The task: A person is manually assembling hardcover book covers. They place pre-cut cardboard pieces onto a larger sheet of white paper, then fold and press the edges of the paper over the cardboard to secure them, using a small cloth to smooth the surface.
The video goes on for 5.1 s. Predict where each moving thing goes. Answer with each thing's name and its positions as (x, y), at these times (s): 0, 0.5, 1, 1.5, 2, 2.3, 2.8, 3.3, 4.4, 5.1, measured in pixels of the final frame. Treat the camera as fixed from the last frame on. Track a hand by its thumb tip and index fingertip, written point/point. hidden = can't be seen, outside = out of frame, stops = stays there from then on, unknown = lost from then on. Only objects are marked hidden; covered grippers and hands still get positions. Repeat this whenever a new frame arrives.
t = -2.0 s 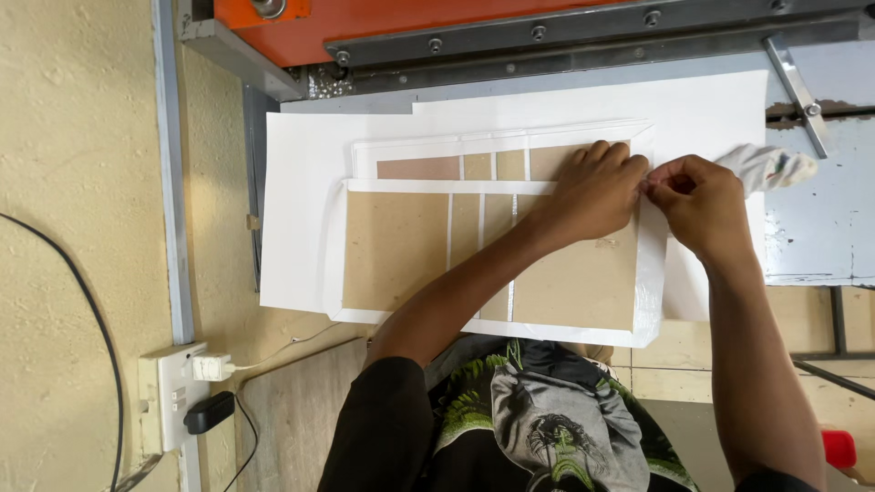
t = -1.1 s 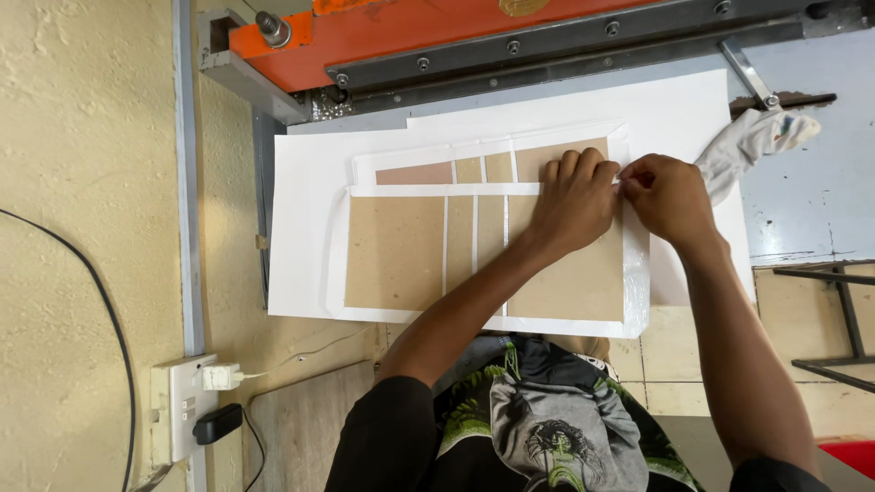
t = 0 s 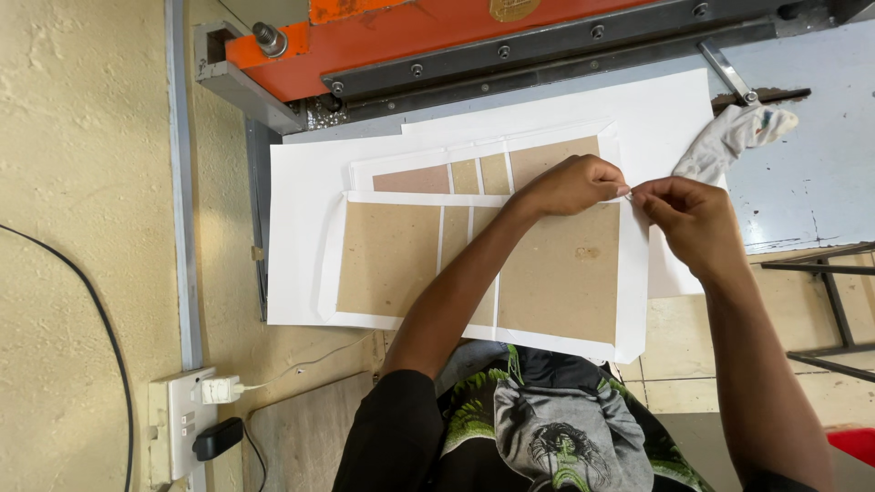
white paper-wrapped cardboard book cover: (481, 271) (470, 254) (468, 251) (466, 254) (469, 258) (468, 261) (469, 252) (474, 238) (468, 227) (466, 226)
small white-grey cloth: (731, 139) (731, 139) (731, 139) (731, 139) (731, 139) (731, 139) (731, 139) (731, 139) (731, 139) (642, 201)
left hand: (630, 196)/(606, 210) (606, 170)/(578, 174) (591, 154)/(578, 178) (578, 138)/(565, 166) (575, 145)/(563, 173) (563, 140)/(557, 166) (561, 155)/(571, 166) (545, 163)/(579, 127) (559, 215)/(585, 212) (554, 213)/(569, 216)
right hand: (642, 205)/(635, 207) (652, 211)/(634, 213) (620, 313)/(612, 326) (636, 307)/(618, 314) (644, 307)/(615, 315) (632, 301)/(608, 310) (624, 292)/(601, 296) (617, 264)/(620, 253) (660, 224)/(677, 188) (593, 244)/(579, 247)

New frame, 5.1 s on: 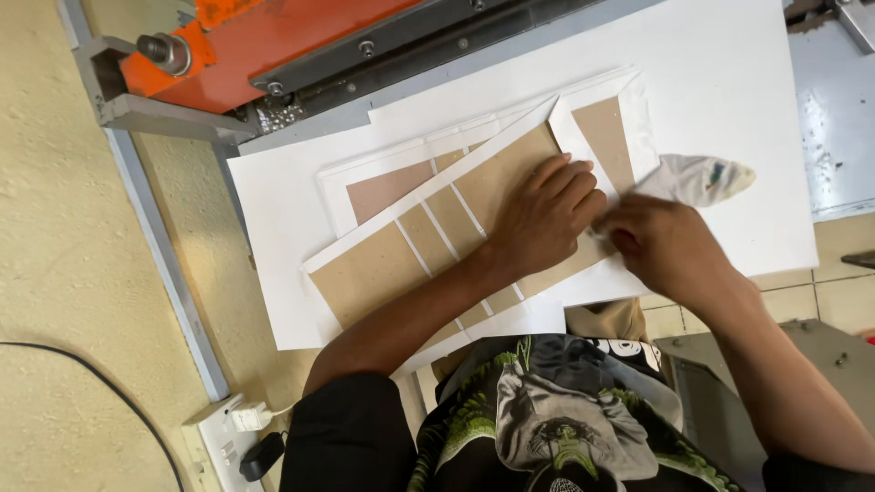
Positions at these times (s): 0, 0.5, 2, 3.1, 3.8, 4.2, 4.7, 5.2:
white paper-wrapped cardboard book cover: (462, 239) (465, 243) (461, 249) (460, 246) (463, 246) (464, 242) (447, 261) (453, 259)
small white-grey cloth: (684, 184) (685, 217) (681, 197) (678, 180) (671, 194) (651, 160) (736, 218) (630, 252)
left hand: (569, 211)/(588, 217) (581, 210)/(588, 141) (559, 129)/(549, 143) (540, 127)/(550, 114) (525, 141)/(548, 110) (525, 133)/(542, 103) (315, 260)/(318, 233) (301, 299)/(306, 284)
right hand: (620, 241)/(602, 245) (613, 258)/(602, 245) (596, 220)/(619, 197) (626, 231)/(621, 234) (607, 190)/(600, 187) (595, 183)/(604, 192) (759, 226)/(735, 246) (552, 259)/(537, 248)

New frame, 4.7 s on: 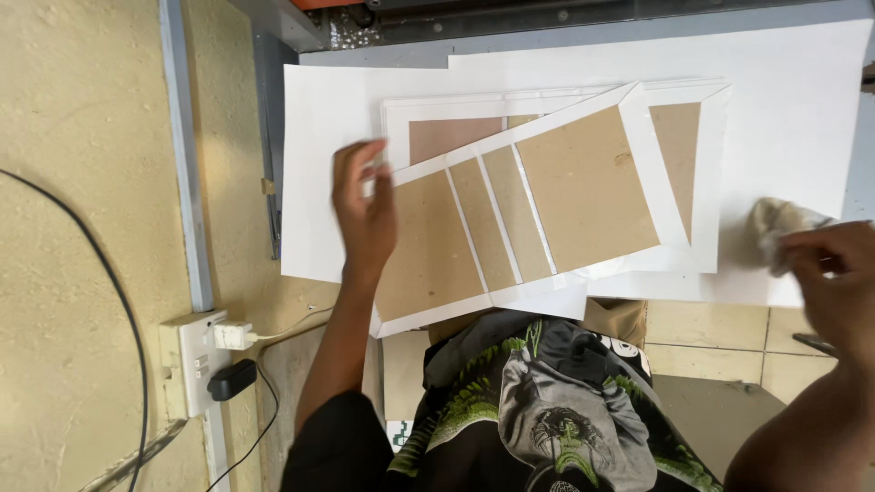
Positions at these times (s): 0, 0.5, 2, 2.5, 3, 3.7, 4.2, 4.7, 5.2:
small white-grey cloth: (790, 230) (713, 227) (713, 227) (713, 227) hidden hidden hidden hidden hidden
left hand: (385, 173)/(388, 151) (336, 223)/(338, 213) (335, 204)/(336, 226) (356, 317)/(366, 312) (391, 341)/(395, 353) (390, 331)/(397, 323) (378, 335)/(393, 344) (372, 317)/(390, 323) (367, 300)/(381, 313)
right hand: (798, 248)/(772, 262) (604, 235)/(593, 221) (566, 233)/(556, 225) (568, 232)/(560, 224) (570, 236)/(561, 228) (571, 236)/(561, 227) (567, 235)/(560, 228) (490, 237)/(486, 221) (359, 131)/(358, 147)

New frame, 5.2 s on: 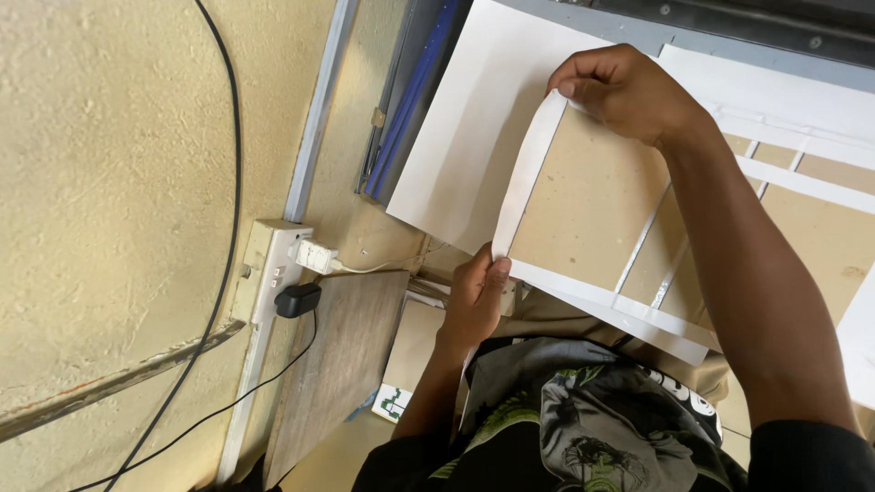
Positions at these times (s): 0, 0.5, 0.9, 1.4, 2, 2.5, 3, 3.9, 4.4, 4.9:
white paper-wrapped cardboard book cover: (688, 232) (692, 234) (710, 239) (721, 246) (728, 241) (725, 246) (719, 241) stops
left hand: (507, 271)/(507, 289) (493, 276)/(531, 204) (499, 187)/(558, 165) (566, 149)/(585, 106) (594, 156)/(588, 99) (603, 97)/(615, 99) (532, 265)/(549, 290) (578, 245)/(540, 185) (586, 298)/(548, 249) (505, 257)/(516, 289)
right hand: (566, 92)/(555, 109) (577, 113)/(557, 127) (616, 102)/(645, 135) (610, 100)/(615, 137) (605, 96)/(614, 138) (610, 88)/(612, 135) (616, 90)/(621, 139) (567, 126)/(601, 130) (757, 123)/(758, 124) unknown

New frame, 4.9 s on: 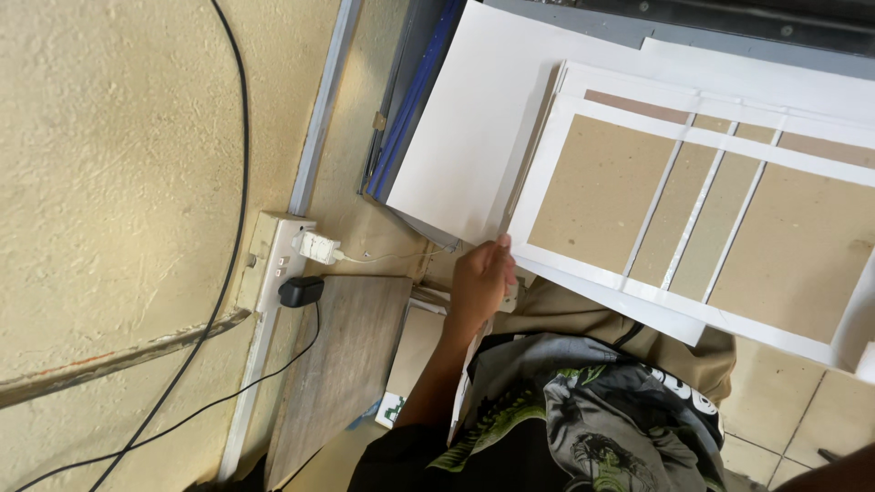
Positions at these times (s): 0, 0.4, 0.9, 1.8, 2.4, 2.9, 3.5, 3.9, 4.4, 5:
white paper-wrapped cardboard book cover: (697, 219) (701, 220) (680, 213) (695, 221) (690, 228) (699, 244) (748, 220) (712, 212) stops
small white-grey cloth: hidden (511, 224) (546, 117) (519, 179) (805, 300) outside outside outside outside outside
left hand: (500, 246)/(512, 277) (515, 258)/(529, 272) (517, 249)/(532, 272) (510, 248)/(530, 267) (526, 254)/(529, 271) (537, 268)/(542, 270) (548, 146)/(563, 120) (549, 163)/(538, 144) (575, 124)/(545, 144) (585, 108)/(543, 127)

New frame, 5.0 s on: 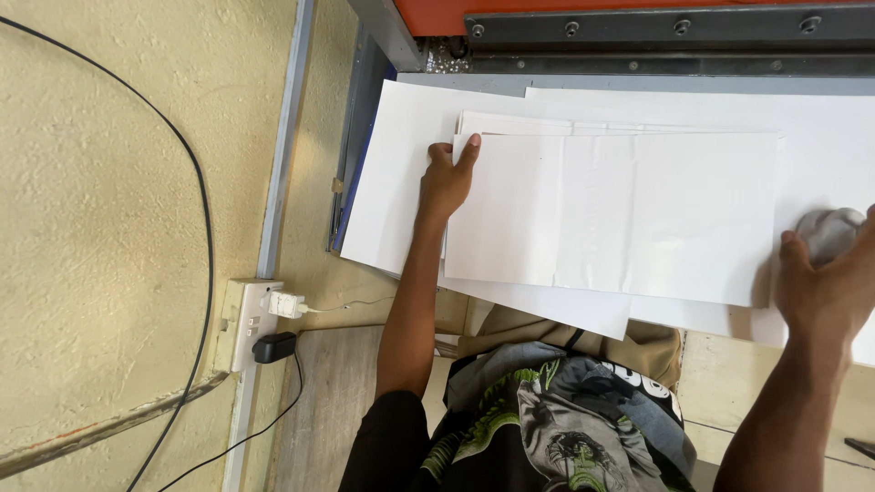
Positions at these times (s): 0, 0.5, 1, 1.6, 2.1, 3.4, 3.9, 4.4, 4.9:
small white-grey cloth: (829, 234) (591, 228) (599, 257) (602, 131) (636, 260) (670, 224) (677, 169) (683, 128) (638, 328)
right hand: (786, 243)/(810, 241) (568, 261)/(564, 267) (579, 308)/(569, 306) (576, 178)/(563, 165) (611, 295)/(595, 271) (638, 260)/(627, 243) (639, 205)/(636, 185) (646, 155)/(645, 153) (625, 353)/(617, 353)

